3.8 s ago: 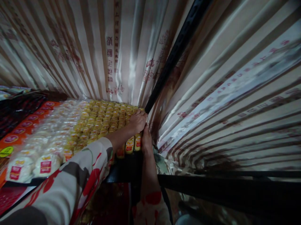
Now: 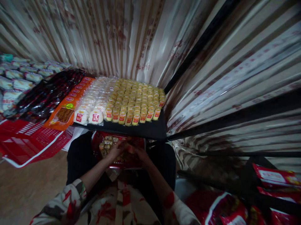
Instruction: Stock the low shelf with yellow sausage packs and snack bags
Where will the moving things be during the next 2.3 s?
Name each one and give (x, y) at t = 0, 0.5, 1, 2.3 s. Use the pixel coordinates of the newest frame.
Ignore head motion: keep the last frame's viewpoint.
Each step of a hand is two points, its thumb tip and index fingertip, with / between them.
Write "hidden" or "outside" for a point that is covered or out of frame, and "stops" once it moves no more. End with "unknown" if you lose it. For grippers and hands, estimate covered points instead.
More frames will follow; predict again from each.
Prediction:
small yellow snack pack with red label: (130, 149) (140, 140) (149, 134) (167, 103)
left hand: (129, 147)/(127, 142) (139, 146)/(134, 143) (148, 134)/(147, 128) (166, 105)/(165, 101)
right hand: (132, 147)/(130, 146) (142, 141)/(143, 135) (153, 132)/(151, 126) (169, 109)/(165, 106)

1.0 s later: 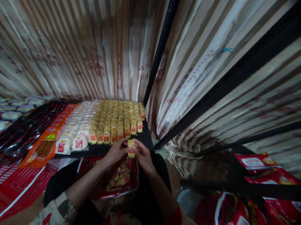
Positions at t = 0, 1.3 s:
small yellow snack pack with red label: (132, 148) (146, 114)
left hand: (130, 149)/(130, 142) (146, 116)/(144, 113)
right hand: (133, 146)/(133, 140) (148, 120)/(145, 117)

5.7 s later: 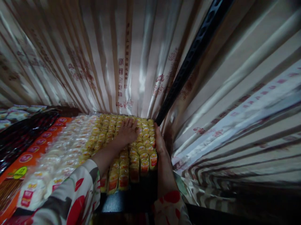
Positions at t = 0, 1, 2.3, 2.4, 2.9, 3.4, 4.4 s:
left hand: (139, 129)/(136, 121) (130, 126)/(127, 120) (131, 126)/(127, 119) (130, 125)/(127, 118) (125, 128)/(120, 120) (116, 127)/(112, 119) (129, 135)/(125, 126)

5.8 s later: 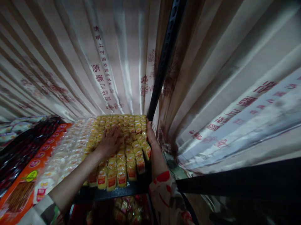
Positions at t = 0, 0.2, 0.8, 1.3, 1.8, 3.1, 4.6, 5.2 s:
left hand: (120, 139)/(121, 129) (120, 140)/(121, 130) (119, 141)/(121, 130) (122, 150)/(126, 142) (107, 220)/(112, 202) (108, 217)/(114, 199) (107, 172)/(91, 166) (113, 199)/(113, 191)
right hand: (150, 120)/(144, 119) (151, 120)/(145, 119) (152, 122)/(149, 119) (160, 141)/(155, 136) (142, 179)/(144, 163) (131, 177)/(138, 160) stops

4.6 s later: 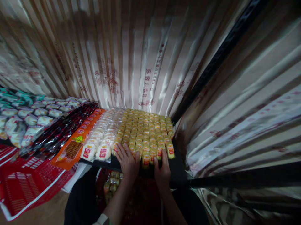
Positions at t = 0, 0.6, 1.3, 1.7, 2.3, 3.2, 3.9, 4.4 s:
small yellow snack pack with red label: (170, 151) (170, 151) (170, 151) (170, 151) (168, 149) (166, 148) (164, 146) (163, 145)
left hand: (137, 152)/(125, 144) (142, 172)/(141, 167) (146, 164)/(147, 165) (147, 167)/(148, 166) (154, 168)/(157, 162) (161, 168)/(163, 158) (161, 167)/(162, 156) (162, 165)/(163, 154)
right hand: (157, 158)/(163, 150) (157, 159)/(163, 150) (159, 160)/(164, 151) (162, 162)/(164, 152) (176, 166)/(172, 157) (170, 155)/(173, 148) (169, 151)/(168, 145) (167, 150)/(169, 143)

